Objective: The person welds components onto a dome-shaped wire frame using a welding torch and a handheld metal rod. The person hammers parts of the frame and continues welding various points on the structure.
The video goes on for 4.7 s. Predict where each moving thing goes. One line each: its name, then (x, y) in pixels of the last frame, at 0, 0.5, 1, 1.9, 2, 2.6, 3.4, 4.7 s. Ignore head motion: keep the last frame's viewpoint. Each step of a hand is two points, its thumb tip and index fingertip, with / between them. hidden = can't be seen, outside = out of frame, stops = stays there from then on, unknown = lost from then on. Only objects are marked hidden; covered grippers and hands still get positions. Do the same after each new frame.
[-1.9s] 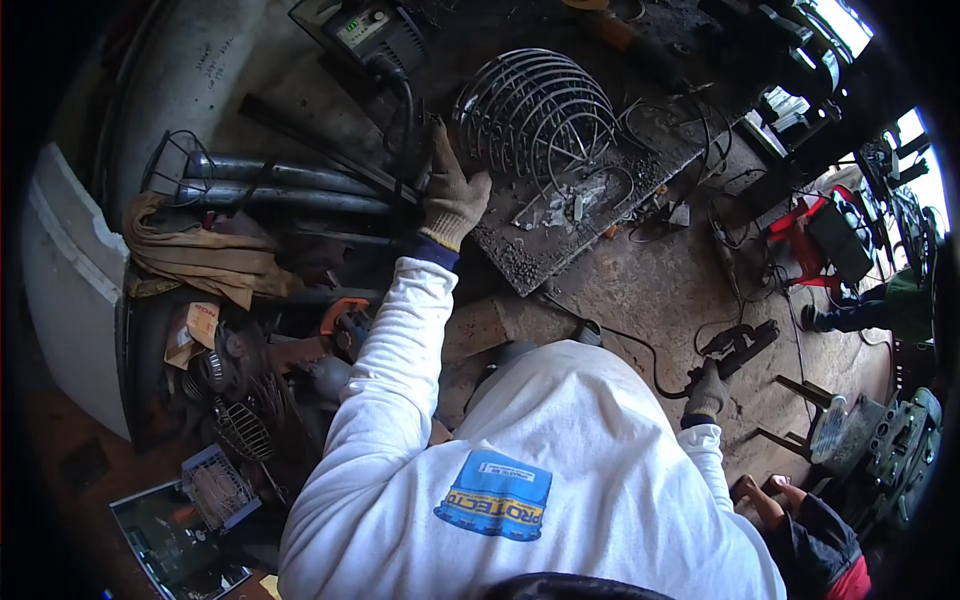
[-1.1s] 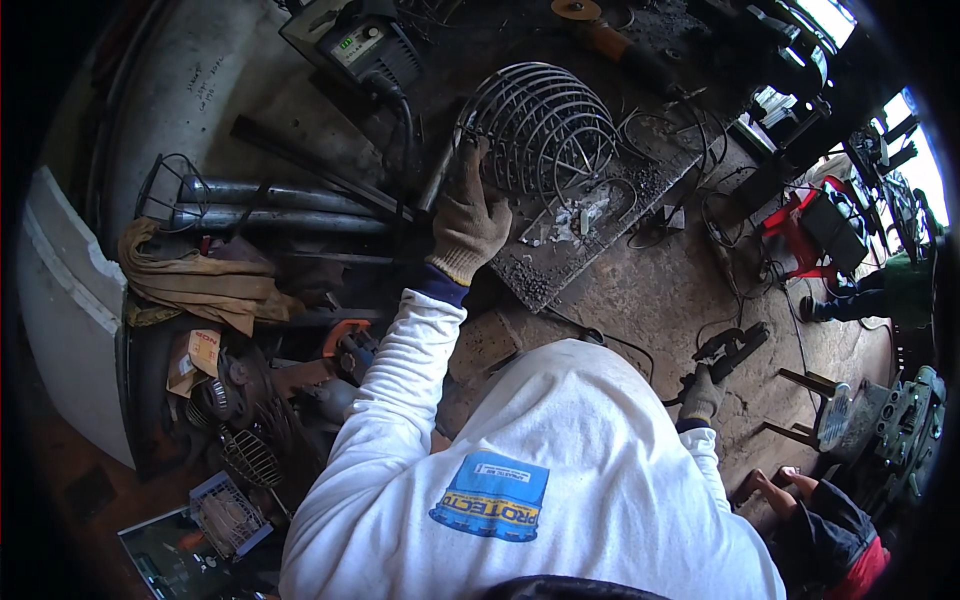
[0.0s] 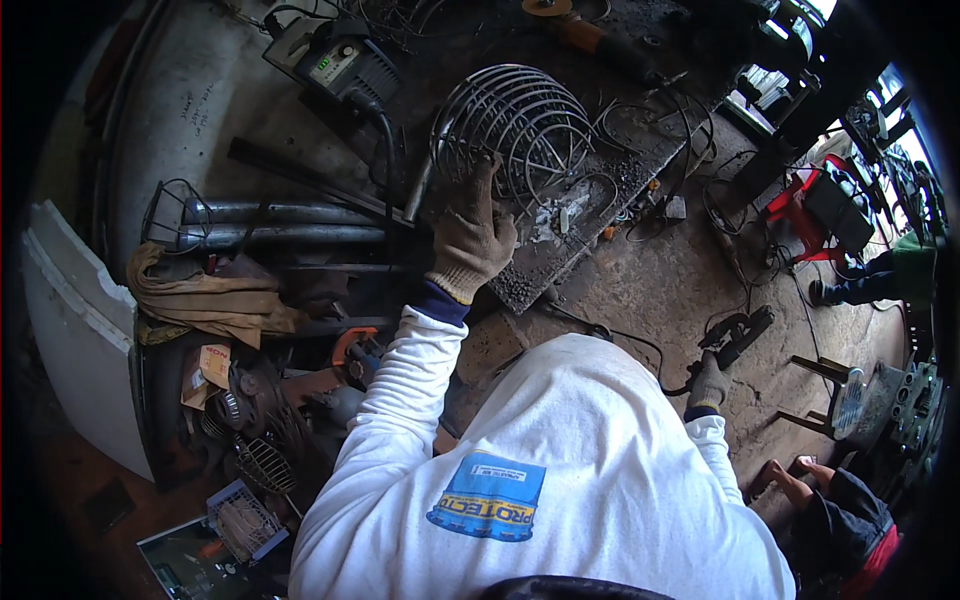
welding torch with black cable: (735, 339) (735, 337) (733, 340) (754, 323) (761, 317) (767, 242) (758, 171) (706, 141)
small curved wire piece: (605, 175) (605, 175) (605, 175) (605, 175) (605, 175) (605, 175) (567, 168) (541, 154)
left hand: (497, 211)/(488, 156) (506, 216)/(505, 163) (524, 216)/(529, 164) (578, 273)/(583, 254) (578, 271)/(582, 252) (616, 217)/(595, 195) (566, 205)/(567, 210) (552, 199)/(544, 199)
right hand: (708, 350)/(714, 349) (709, 350)/(713, 348) (708, 349)/(713, 348) (730, 327)/(738, 322) (733, 323)/(740, 317) (746, 280)/(747, 263) (757, 216)/(746, 197) (734, 184)/(713, 160)

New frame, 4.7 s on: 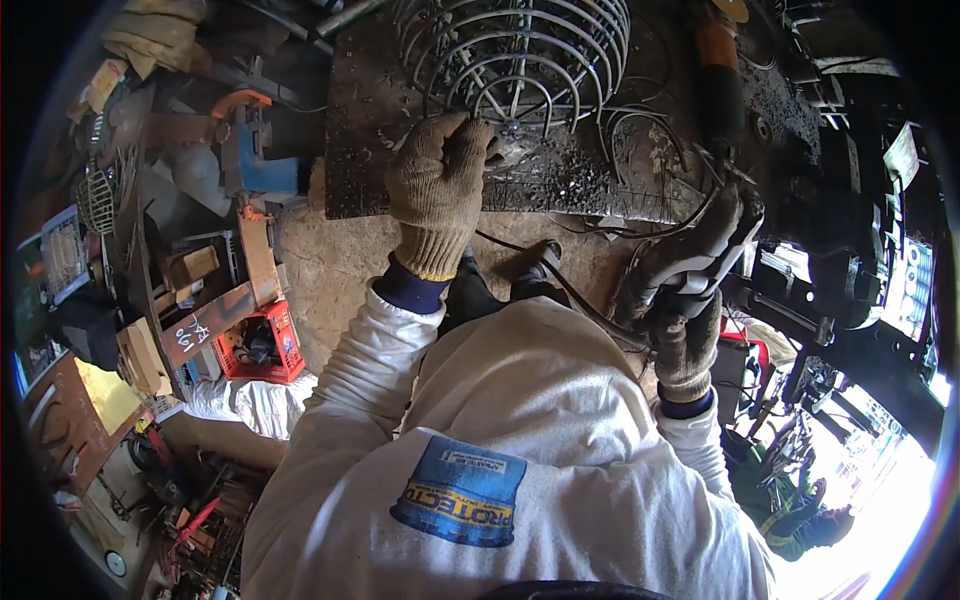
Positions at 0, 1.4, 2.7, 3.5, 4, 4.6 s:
welding torch with black cable: (696, 258) (689, 234) (600, 169) (601, 169) (603, 165) (615, 159)
right hand: (667, 324)/(680, 274) (667, 299)/(674, 240) (604, 238)/(605, 192) (604, 237)/(604, 189) (609, 232)/(605, 193) (629, 232)/(615, 195)

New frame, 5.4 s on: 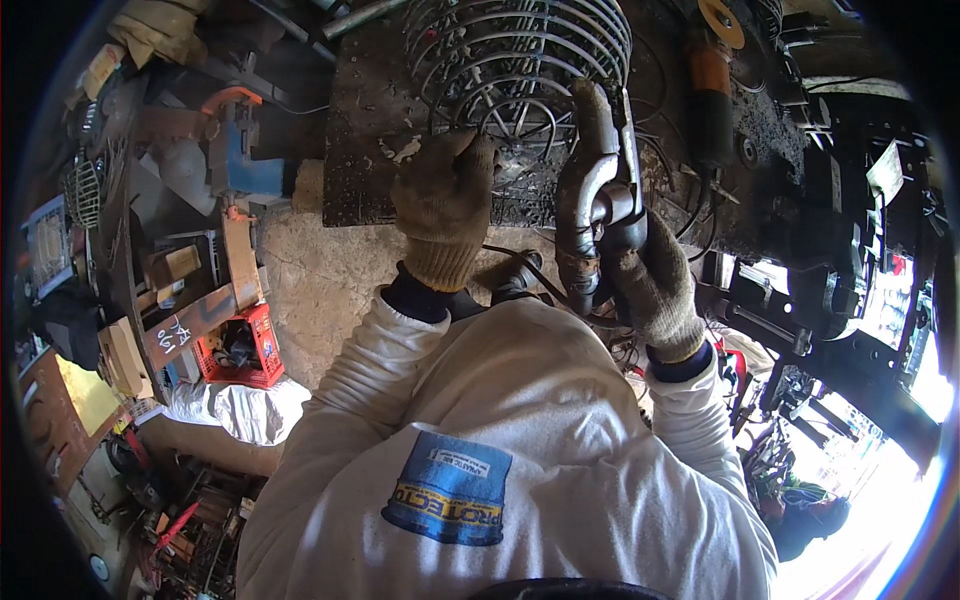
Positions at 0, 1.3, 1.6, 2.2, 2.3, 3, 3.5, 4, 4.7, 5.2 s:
welding torch with black cable: (606, 180) (608, 184) (604, 181) (601, 186) (600, 189) (611, 184) (600, 186) (597, 183) (688, 218) (766, 270)
left hand: (480, 149)/(467, 134) (484, 153)/(485, 140) (483, 149)/(474, 144) (462, 172)/(459, 145) (467, 172)/(463, 142) (487, 159)/(483, 123) (485, 143)/(469, 139) (480, 145)/(470, 140) (468, 181)/(459, 157) (459, 272)/(462, 261)
right hand: (619, 243)/(607, 218) (616, 255)/(610, 213) (612, 248)/(604, 217) (599, 246)/(595, 210) (594, 250)/(591, 208) (622, 259)/(617, 204) (609, 250)/(603, 209) (602, 248)/(599, 213) (668, 269)/(662, 222) (744, 310)/(740, 269)

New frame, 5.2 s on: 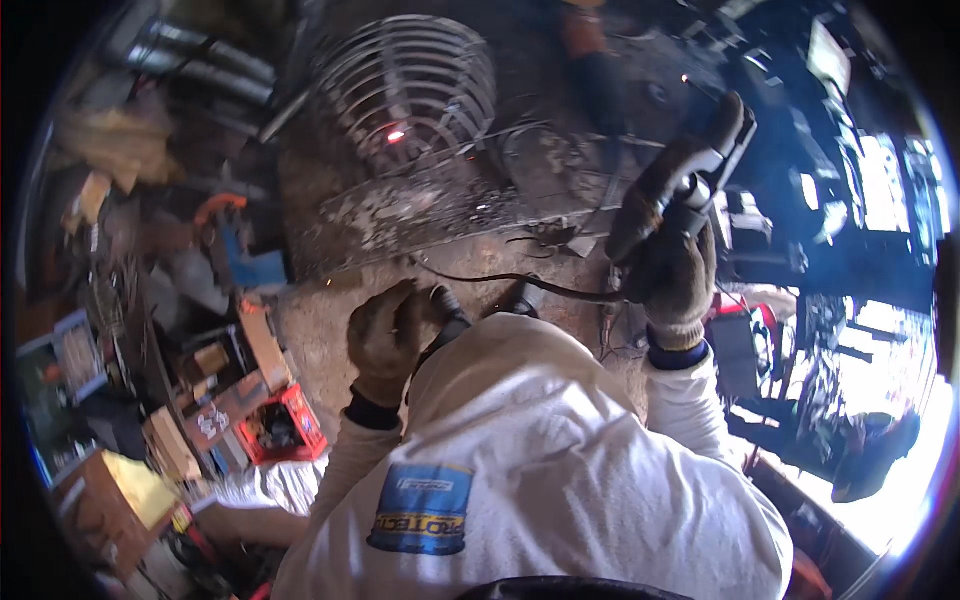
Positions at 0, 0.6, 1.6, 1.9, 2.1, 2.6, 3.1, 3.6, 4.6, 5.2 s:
welding torch with black cable: (687, 187) (830, 293) (799, 256) (790, 256) stops
left hand: (415, 295)/(413, 285) (425, 272)/(424, 258) (381, 245)/(375, 233) (378, 200)/(348, 178) (384, 192)/(349, 175) (394, 194)/(353, 175) stops
right hand: (684, 237)/(669, 201) (842, 286)/(848, 292) (786, 255)/(787, 268) (493, 207)/(499, 180) (454, 168)/(453, 159) (451, 165)/(445, 157) (452, 159)/(445, 156) (453, 160)/(440, 154) stops

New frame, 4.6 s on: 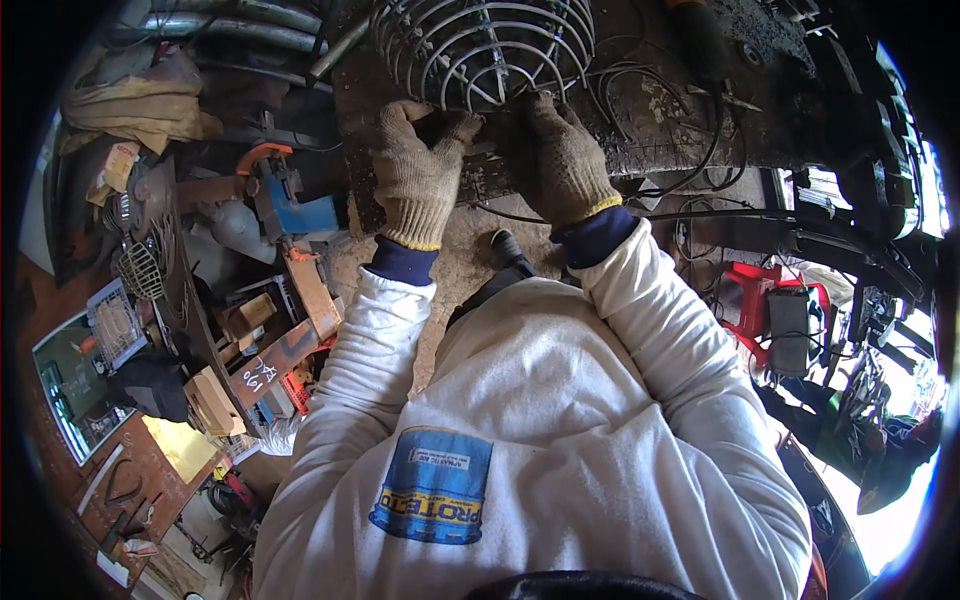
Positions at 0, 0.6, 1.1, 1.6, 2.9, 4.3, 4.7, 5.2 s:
left hand: (478, 121)/(427, 112) (476, 126)/(422, 109) (476, 126)/(422, 111) (425, 174)/(391, 159) (497, 208)/(484, 195) (445, 140)/(430, 127) (461, 136)/(437, 124) (464, 174)/(436, 156)
right hand: (537, 101)/(516, 92) (543, 100)/(519, 91) (532, 118)/(516, 99) (606, 194)/(592, 178) (629, 256)/(620, 235) (580, 150)/(596, 129) (586, 196)/(591, 179) (627, 227)/(626, 205)

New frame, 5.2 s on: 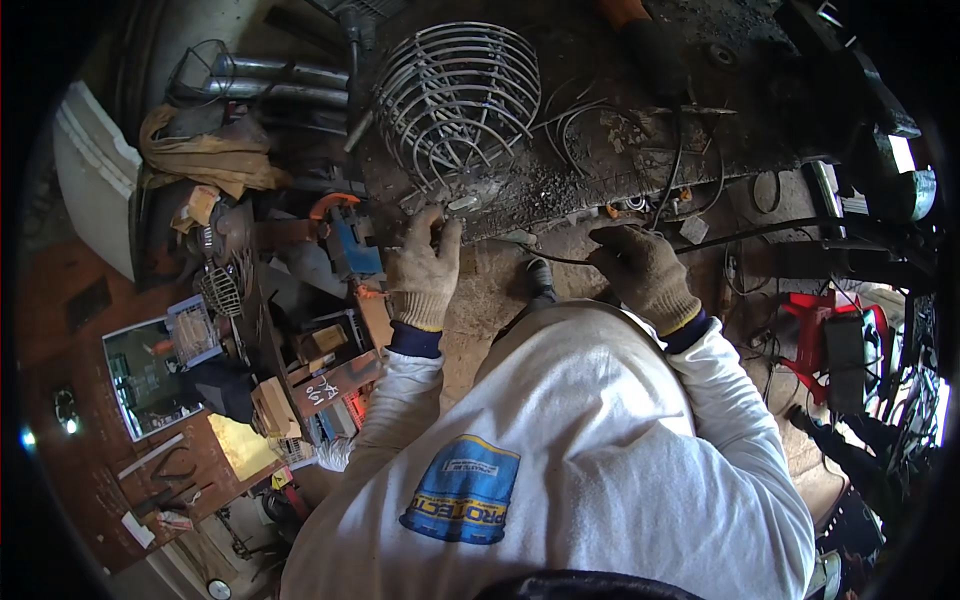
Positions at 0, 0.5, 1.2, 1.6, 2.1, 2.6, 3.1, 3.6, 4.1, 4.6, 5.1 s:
left hand: (456, 224)/(437, 212) (465, 220)/(450, 209) (471, 224)/(458, 209) (470, 221)/(451, 203) (483, 207)/(439, 177) (476, 211)/(437, 180) (472, 208)/(428, 175) (458, 201)/(432, 179) (461, 186)/(438, 184) (459, 178)/(472, 174) (463, 178)/(482, 172)
right hand: (598, 257)/(600, 237) (610, 251)/(612, 231) (573, 250)/(575, 230) (561, 251)/(565, 229) (559, 257)/(566, 237) (554, 257)/(560, 238) (561, 255)/(567, 236) (560, 256)/(565, 236) (540, 223)/(546, 213) (520, 159)/(496, 159) (502, 178)/(499, 169)

